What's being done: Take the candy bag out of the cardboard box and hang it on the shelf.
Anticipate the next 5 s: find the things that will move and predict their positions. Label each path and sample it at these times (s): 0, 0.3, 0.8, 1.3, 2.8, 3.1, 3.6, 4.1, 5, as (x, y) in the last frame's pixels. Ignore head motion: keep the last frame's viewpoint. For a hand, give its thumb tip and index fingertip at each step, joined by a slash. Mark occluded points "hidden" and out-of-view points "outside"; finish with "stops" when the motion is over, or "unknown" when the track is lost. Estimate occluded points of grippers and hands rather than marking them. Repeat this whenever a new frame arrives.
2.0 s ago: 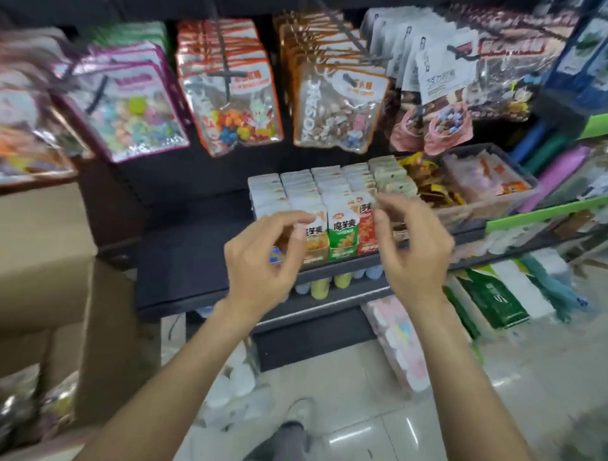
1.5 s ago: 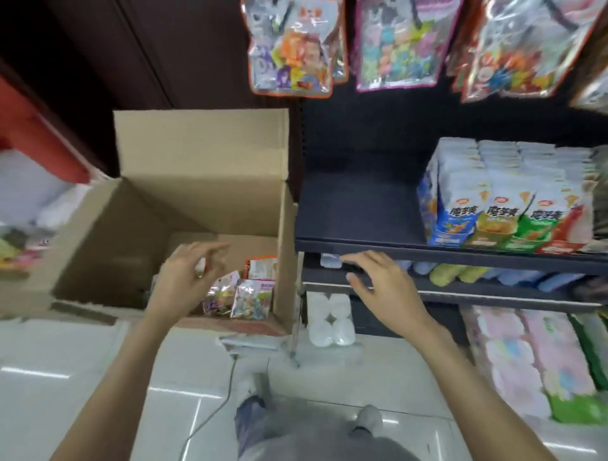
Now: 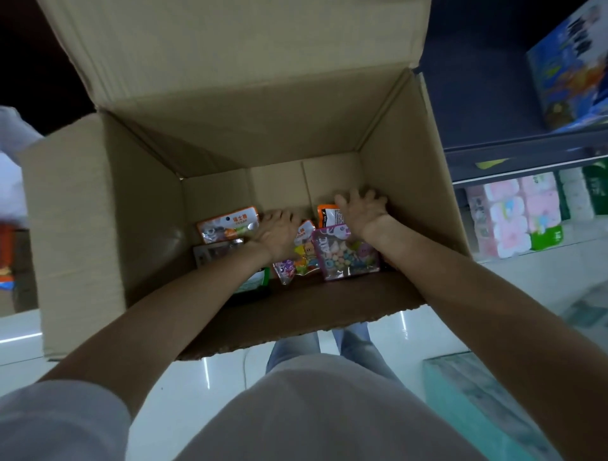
pink-edged marshmallow bag: (346, 253) (341, 252) (378, 178) (329, 201) outside outside outside outside hidden
orange-edged fruit candy bag: (329, 215) (323, 222) (366, 117) (290, 117) outside outside outside outside outside
orange-edged fruit candy bag: (296, 255) (286, 243) (237, 139) (268, 86) outside outside outside outside outside
left hand: (300, 253)/(297, 216) (286, 230)/(286, 212) (221, 131)/(219, 116) (286, 139)/(271, 108) outside outside outside outside outside
right hand: (352, 239)/(344, 201) (347, 228)/(339, 210) (399, 150)/(398, 132) (336, 139)/(344, 110) unknown

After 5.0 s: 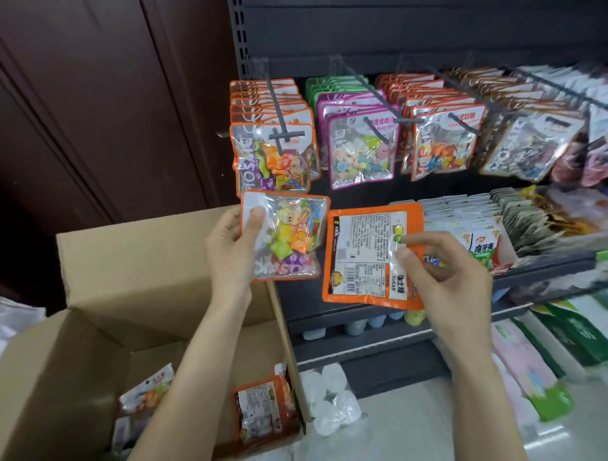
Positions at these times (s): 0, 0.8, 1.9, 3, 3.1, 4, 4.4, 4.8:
orange-edged fruit candy bag: (373, 257) (298, 229) (283, 189) (264, 150) (264, 150) (264, 150) hidden hidden
orange-edged fruit candy bag: (284, 236) (238, 267) (224, 233) (280, 213) (292, 209) (282, 173) (281, 167) (288, 178)
left hand: (260, 207)/(265, 206) (246, 193)/(255, 191) (243, 164)/(234, 176) (227, 167)/(226, 162) (234, 181)/(226, 163) (255, 163)/(235, 129) (254, 163)/(232, 128) (202, 195)/(202, 184)
right hand: (398, 247)/(404, 238) (284, 182)/(298, 185) (293, 145)/(298, 137) (291, 220)/(310, 187) (306, 215)/(325, 185) (292, 174)/(316, 157) (294, 179)/(327, 157) (284, 225)/(280, 209)

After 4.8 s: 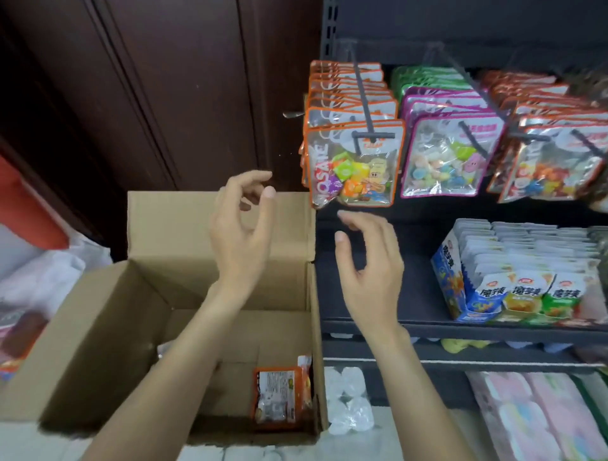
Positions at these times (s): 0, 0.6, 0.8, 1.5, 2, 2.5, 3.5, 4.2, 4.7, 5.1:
orange-edged fruit candy bag: (166, 350) (166, 350) (166, 350) (187, 356) (194, 321) (173, 270) (324, 182) (338, 152) (323, 150) (319, 146)
orange-edged fruit candy bag: (305, 385) (305, 385) (305, 385) (263, 367) (252, 335) (230, 311) (347, 251) (356, 211) (361, 187) (354, 166)
left hand: (265, 187)/(266, 175) (198, 357)/(208, 325) (201, 361)/(207, 329) (197, 375)/(213, 337) (210, 321)/(211, 306) (203, 255)/(198, 248) (316, 156)/(301, 135) (331, 154)/(331, 115) (327, 148)/(331, 112) (324, 161)/(326, 112)
right hand: (343, 232)/(341, 213) (276, 346)/(269, 344) (290, 356)/(295, 347) (264, 350)/(264, 341) (260, 322)/(266, 319) (245, 290)/(250, 291) (377, 230)/(363, 235) (397, 187)/(416, 163) (404, 172)/(390, 144) (341, 163)/(370, 150)

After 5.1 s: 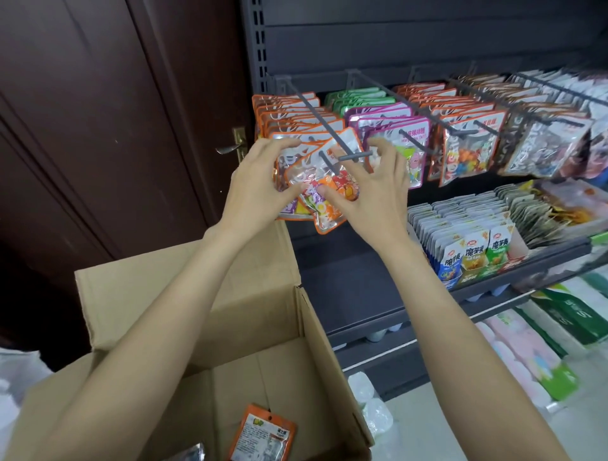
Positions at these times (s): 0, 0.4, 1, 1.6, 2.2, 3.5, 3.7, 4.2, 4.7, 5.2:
orange-edged fruit candy bag: (299, 171) (295, 175) (295, 189) (295, 189) (295, 189) (295, 189) (295, 189) (295, 189) hidden hidden
orange-edged fruit candy bag: (263, 437) (263, 437) (263, 437) (257, 444) (267, 429) (304, 307) (366, 312) (422, 220) (352, 213) (324, 183)
green-edged candy ball bag: outside outside outside outside outside (233, 319) (275, 318) (377, 293) (333, 275) (309, 267)
brown-edged stone candy bag: (188, 453) (188, 453) (188, 453) outside (177, 457) (245, 364) (274, 365) hidden hidden hidden
left hand: (305, 183)/(296, 140) (303, 181)/(289, 143) (238, 272)/(237, 267) outside/(208, 450) outside/(203, 435) (244, 323)/(212, 273) (282, 322)/(259, 264) (365, 303)/(377, 243) (334, 283)/(335, 223) (309, 268)/(303, 218)
right hand: (320, 182)/(339, 166) (328, 182)/(340, 161) (317, 271)/(311, 248) (255, 436)/(234, 410) (272, 432)/(259, 392) (312, 352)/(309, 326) (383, 303)/(387, 322) (448, 192)/(456, 157) (378, 199)/(363, 170) (341, 173)/(336, 168)

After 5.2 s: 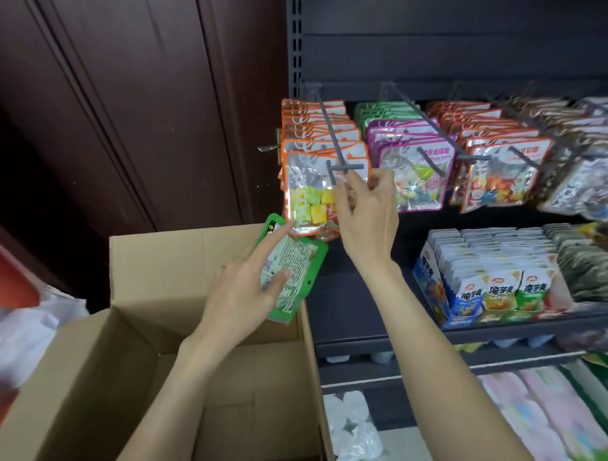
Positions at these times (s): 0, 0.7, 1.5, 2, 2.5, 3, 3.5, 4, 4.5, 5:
orange-edged fruit candy bag: (325, 190) (325, 194) (316, 208) (316, 208) (316, 208) (316, 208) (316, 208) (316, 208) (316, 208) hidden
green-edged candy ball bag: (288, 269) (284, 289) (387, 302) (497, 257) (439, 204) (429, 192) (412, 178) stops
brown-edged stone candy bag: hidden (277, 350) (375, 366) (360, 331) (400, 281) (404, 274) (429, 281) (561, 273) outside (596, 191)
left hand: (291, 270)/(292, 221) (282, 291)/(282, 245) (388, 295)/(378, 241) (404, 276)/(394, 253) (426, 222)/(412, 215) (418, 211)/(410, 207) (424, 213)/(421, 211) (552, 292)/(557, 262) outside outside/(607, 155)
right hand: (343, 183)/(342, 177) (340, 195)/(348, 170) (431, 297)/(427, 259) (527, 239)/(542, 240) (469, 178)/(490, 160) (457, 164)/(470, 149) (481, 221)/(476, 203) (588, 291)/outside outside outside

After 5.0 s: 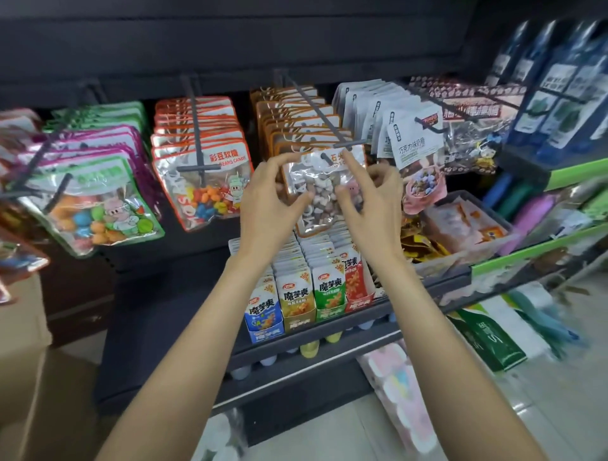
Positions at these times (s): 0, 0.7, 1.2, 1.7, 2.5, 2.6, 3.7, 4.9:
brown-edged stone candy bag: (325, 188) (324, 179) (313, 193) stops
brown floral plum lollipop bags: (472, 128) (472, 128) (472, 128) (499, 127) (474, 134) (482, 133) (464, 135) (469, 134)
left hand: (314, 189)/(299, 153) (302, 189)/(290, 159) (513, 162)/(516, 154) (494, 104)/(496, 83) (484, 97)/(487, 92) (495, 94)/(495, 92) (461, 68)/(458, 68) (494, 77)/(483, 81)
right hand: (341, 183)/(347, 150) (344, 189)/(354, 152) (507, 191)/(483, 183) (585, 108)/(567, 94) (519, 91)/(505, 95) (521, 80)/(506, 83) (482, 83)/(466, 82) (474, 57)/(461, 69)

